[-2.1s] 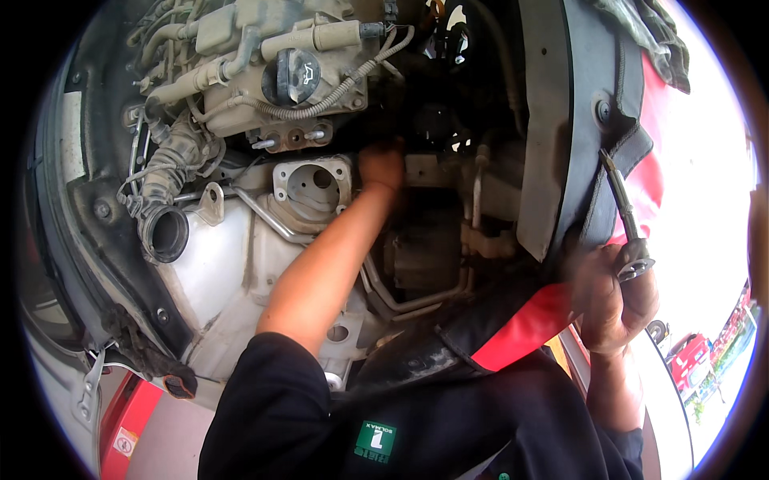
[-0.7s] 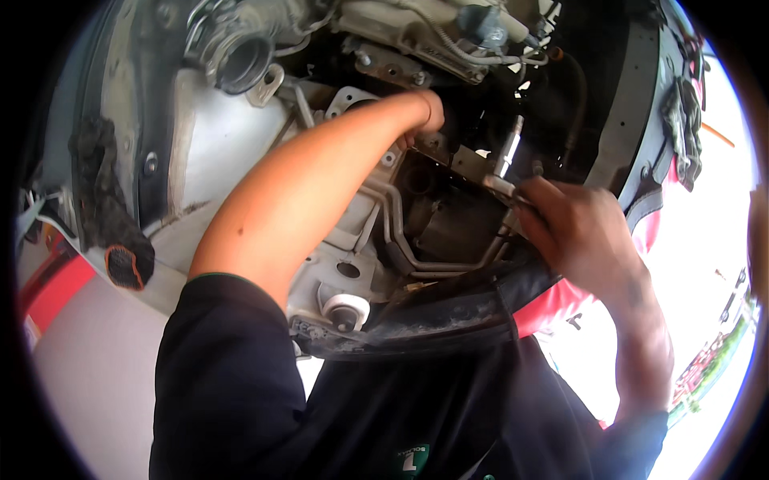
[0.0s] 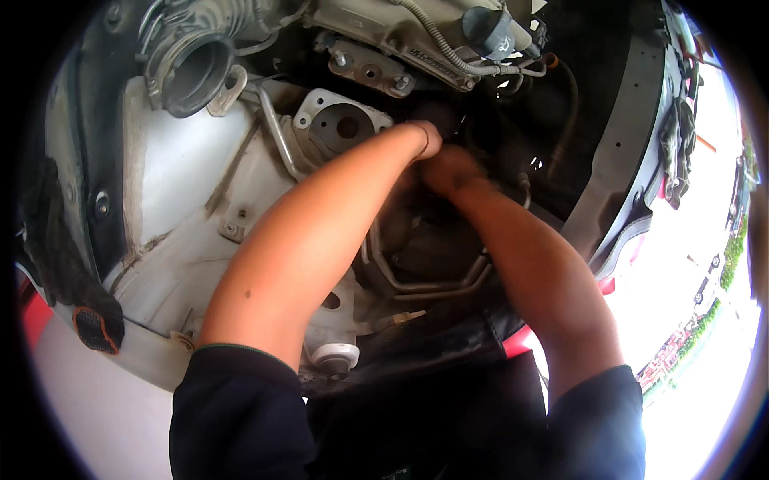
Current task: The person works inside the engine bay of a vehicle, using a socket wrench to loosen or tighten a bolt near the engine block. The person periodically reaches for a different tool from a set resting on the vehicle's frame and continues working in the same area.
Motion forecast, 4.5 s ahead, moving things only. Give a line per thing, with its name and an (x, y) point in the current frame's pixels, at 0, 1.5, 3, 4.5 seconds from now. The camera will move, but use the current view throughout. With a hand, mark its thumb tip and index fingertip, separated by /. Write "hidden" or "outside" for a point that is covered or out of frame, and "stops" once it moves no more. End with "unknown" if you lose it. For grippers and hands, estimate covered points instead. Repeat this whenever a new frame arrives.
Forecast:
left hand: (400, 160)/(407, 155) (428, 118)/(430, 131) (438, 138)/(431, 125) (438, 118)/(430, 115)
right hand: (430, 165)/(429, 167) (450, 165)/(449, 163) (462, 161)/(464, 158) (469, 159)/(474, 157)

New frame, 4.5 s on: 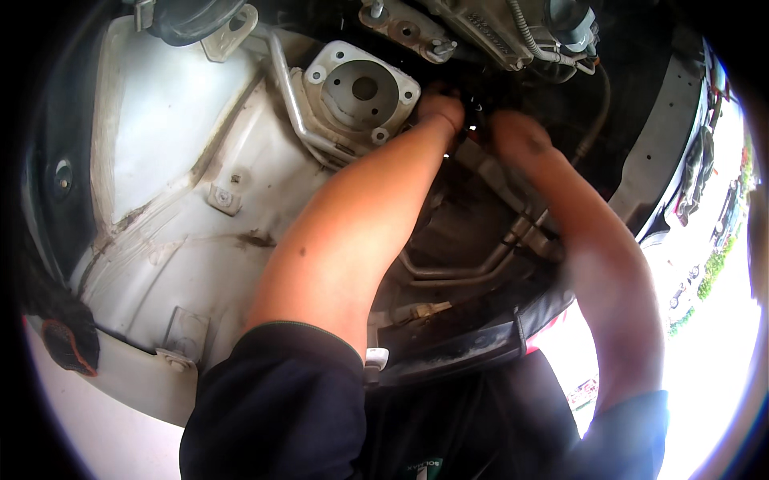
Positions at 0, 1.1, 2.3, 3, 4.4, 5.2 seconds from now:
metal socket wrench: (479, 115) hidden hidden (467, 128) hidden hidden
left hand: (459, 91)/(448, 86) (454, 99)/(457, 104) (455, 103)/(455, 97) (456, 92)/(449, 89) (447, 115)/(443, 114) (463, 116)/(460, 112)
right hand: (489, 138)/(493, 137) (460, 133)/(462, 131) (466, 132)/(464, 130) (473, 118)/(482, 125) (466, 127)/(469, 129) (479, 127)/(493, 134)

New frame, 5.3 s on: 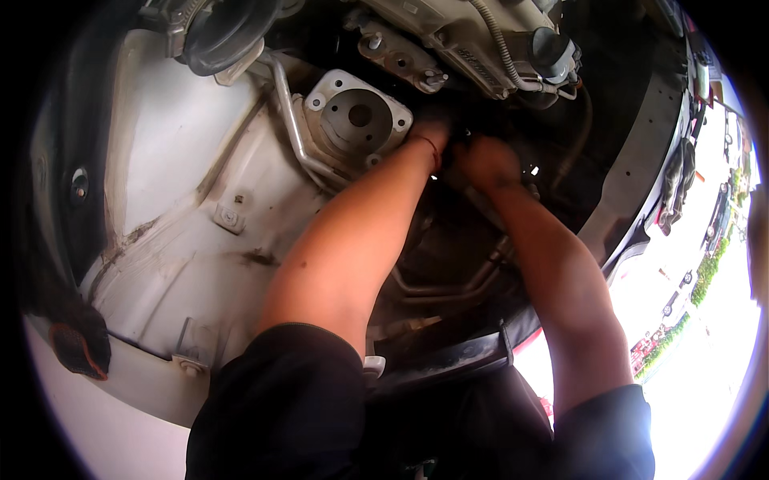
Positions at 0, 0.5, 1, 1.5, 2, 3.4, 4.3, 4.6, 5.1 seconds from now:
left hand: (438, 135)/(436, 132) (430, 122)/(432, 125) (433, 125)/(438, 126) (439, 123)/(447, 129) (438, 131)/(442, 132) (432, 145)/(430, 143) (431, 143)/(428, 141) (424, 132)/(419, 124) (425, 130)/(426, 129)
right hand: (451, 147)/(465, 152) (448, 147)/(461, 149) (425, 132)/(437, 138) (444, 149)/(448, 151) (441, 145)/(455, 152) (451, 150)/(449, 144) (448, 151)/(449, 148) (441, 151)/(437, 148) (439, 165)/(439, 165)

